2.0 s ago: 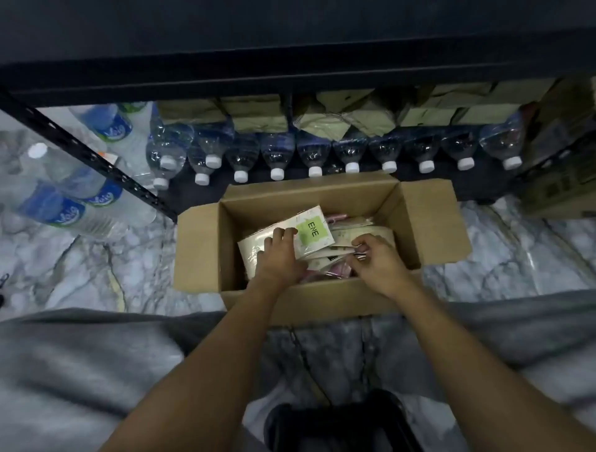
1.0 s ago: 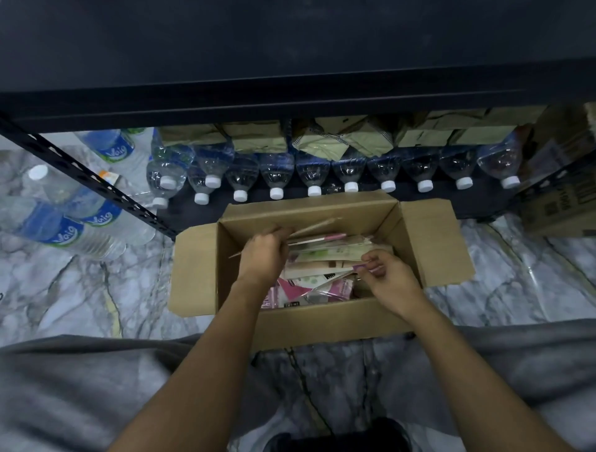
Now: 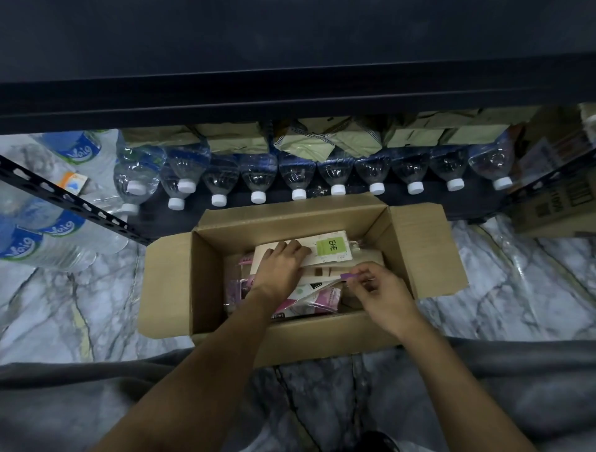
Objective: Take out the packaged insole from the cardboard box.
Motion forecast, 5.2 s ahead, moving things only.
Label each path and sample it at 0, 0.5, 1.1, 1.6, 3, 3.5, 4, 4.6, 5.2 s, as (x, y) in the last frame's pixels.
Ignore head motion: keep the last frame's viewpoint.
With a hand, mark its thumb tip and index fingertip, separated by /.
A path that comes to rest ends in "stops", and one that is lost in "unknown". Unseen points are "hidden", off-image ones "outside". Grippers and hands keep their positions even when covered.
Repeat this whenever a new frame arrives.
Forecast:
yellow-green insole packs: (305, 250) (304, 244) (213, 232) (232, 237) (216, 239) (220, 236) (219, 239) (178, 255) outside
pink and purple insole packs: (315, 286) (317, 278) (304, 280) (294, 276) (290, 280) (292, 280) (296, 278) (329, 246) outside
left hand: (300, 269)/(307, 249) (290, 251)/(297, 240) (195, 239)/(191, 235) (213, 248)/(207, 235) (197, 253)/(192, 242) (201, 252)/(196, 241) (201, 251)/(198, 239) (132, 269)/(140, 255) outside
right hand: (348, 280)/(347, 274) (361, 267)/(360, 265) (345, 277)/(344, 275) (324, 284)/(323, 263) (329, 283)/(323, 275) (328, 277)/(317, 258) (338, 274)/(328, 262) (367, 254)/(357, 239) outside

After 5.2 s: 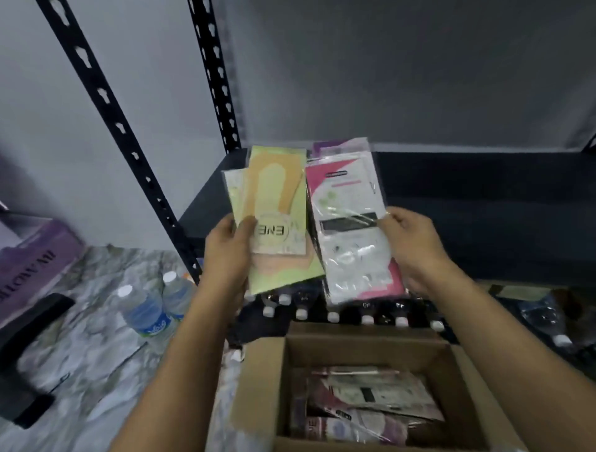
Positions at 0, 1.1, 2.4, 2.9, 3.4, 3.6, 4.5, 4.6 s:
yellow-green insole packs: (274, 216) (267, 198) stops
pink and purple insole packs: (352, 224) (314, 197) stops
cream and pink insole packs: hidden (362, 374) (373, 373) (373, 361) (336, 348) (328, 346) (323, 345) (324, 344)
pink-labelled beige insole packs: (377, 391) (377, 391) (395, 391) (386, 390) (372, 393) (362, 392) stops
left hand: (251, 220)/(259, 216) (294, 237)/(281, 220) (354, 385)/(359, 369) (347, 367)/(343, 370) (317, 369)/(318, 364) (310, 367)/(310, 363) (311, 366)/(314, 360) (312, 365)/(314, 355)
right hand: (376, 220)/(362, 223) (355, 231)/(363, 213) (419, 404)/(418, 395) (425, 402)/(422, 398) (401, 410)/(398, 390) (386, 411)/(382, 380) (390, 387)/(378, 374) (391, 386)/(378, 377)

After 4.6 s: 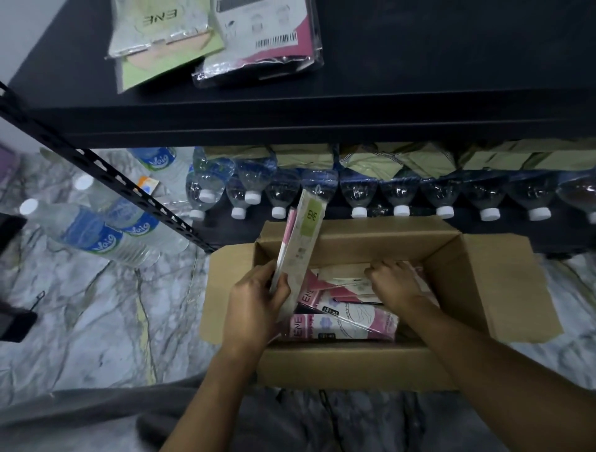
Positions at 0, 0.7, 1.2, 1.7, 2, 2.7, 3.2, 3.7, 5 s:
cream and pink insole packs: (298, 250) (285, 260) (89, 218) outside (158, 0) outside stops
pink-labelled beige insole packs: (352, 284) (375, 286) (372, 200) outside outside outside stops
pink and white insole packs: (343, 322) (343, 322) (343, 322) (343, 322) (343, 322) (343, 322) (343, 322) (357, 320) (350, 311)
pink-labelled black insole packs: hidden hidden (378, 297) (378, 297) (378, 297) (378, 297) (378, 297) (374, 291) (373, 264)
left hand: (283, 275)/(286, 264) (264, 285)/(264, 264) (38, 227)/(11, 189) outside outside/(122, 15) (152, 155)/(109, 112) (324, 281)/(298, 242) (345, 318)/(336, 291) (315, 309)/(315, 289)
right hand: (383, 281)/(368, 273) (418, 303)/(406, 282) (463, 218)/(459, 182) outside outside (353, 151)/(369, 109) (385, 281)/(397, 244) (394, 310)/(398, 290) (406, 276)/(398, 263)

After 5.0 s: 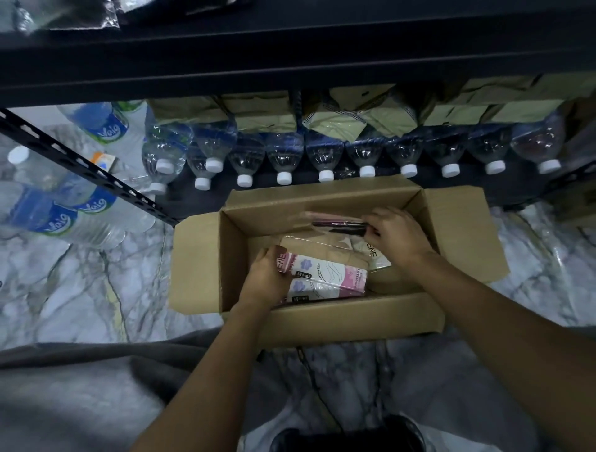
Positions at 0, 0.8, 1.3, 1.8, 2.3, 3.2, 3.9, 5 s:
pink and white insole packs: (321, 273) (326, 267) (318, 272) (318, 268) (317, 260) (248, 251) outside outside
pink-labelled black insole packs: (340, 225) (340, 220) (338, 220) (335, 220) (339, 220) (344, 170) outside outside
left hand: (286, 272)/(286, 254) (308, 268)/(318, 247) (306, 293)/(303, 267) (304, 291)/(308, 253) (290, 274)/(304, 249) (188, 306)/(195, 274) outside (182, 194)/(151, 174)
right hand: (371, 233)/(364, 222) (375, 224)/(369, 215) (372, 224)/(367, 215) (370, 222)/(365, 212) (371, 222)/(366, 212) (396, 187)/(386, 162) outside (355, 121)/(358, 110)

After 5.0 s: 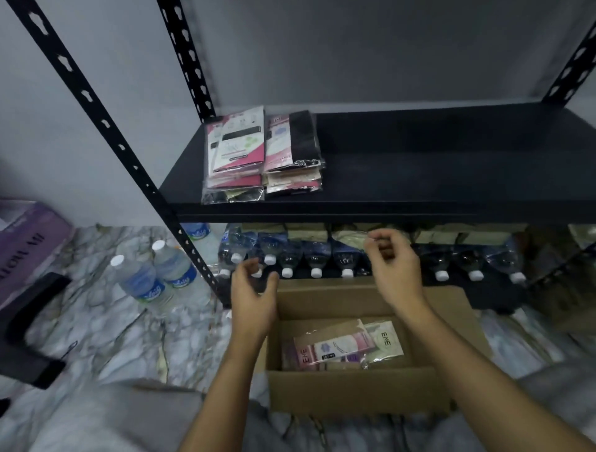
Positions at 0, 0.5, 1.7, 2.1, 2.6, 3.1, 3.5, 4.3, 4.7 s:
purple, white and pink insole packs: (333, 347) (333, 347) (341, 337) (337, 355) (338, 335) (331, 301) (309, 286) (304, 281) (309, 285)
purple-labelled beige insole packs: hidden hidden (344, 359) (344, 359) (344, 359) (333, 350) (328, 353) (334, 352) (348, 353)
left hand: (274, 271)/(260, 259) (332, 307)/(317, 294) (334, 352)/(335, 328) (323, 375)/(326, 343) (323, 348)/(329, 325) (312, 317)/(315, 302) (286, 307)/(291, 287) (283, 299)/(285, 286) (289, 305)/(293, 286)
right hand: (366, 241)/(367, 236) (374, 298)/(379, 289) (382, 317)/(383, 310) (382, 315)/(384, 309) (386, 313)/(387, 307) (379, 335)/(379, 330) (365, 348)/(364, 330) (364, 340)/(355, 325) (369, 346)/(366, 322)

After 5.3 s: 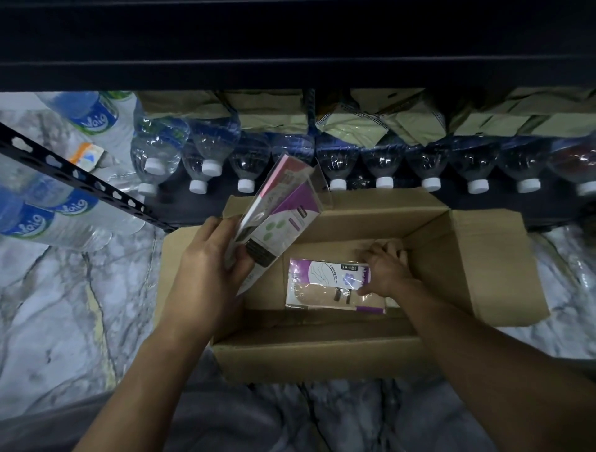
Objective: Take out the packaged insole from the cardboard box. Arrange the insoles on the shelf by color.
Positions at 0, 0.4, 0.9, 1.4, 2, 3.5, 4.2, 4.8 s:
purple, white and pink insole packs: (279, 219) (282, 224) (222, 211) hidden outside hidden hidden hidden
purple-labelled beige insole packs: (335, 284) (339, 284) (379, 249) hidden outside outside outside hidden
left hand: (241, 251)/(248, 221) (250, 255)/(256, 223) (185, 255)/(170, 210) unknown
right hand: (357, 293)/(358, 256) (369, 296)/(369, 276) (431, 284)/(430, 262) unknown

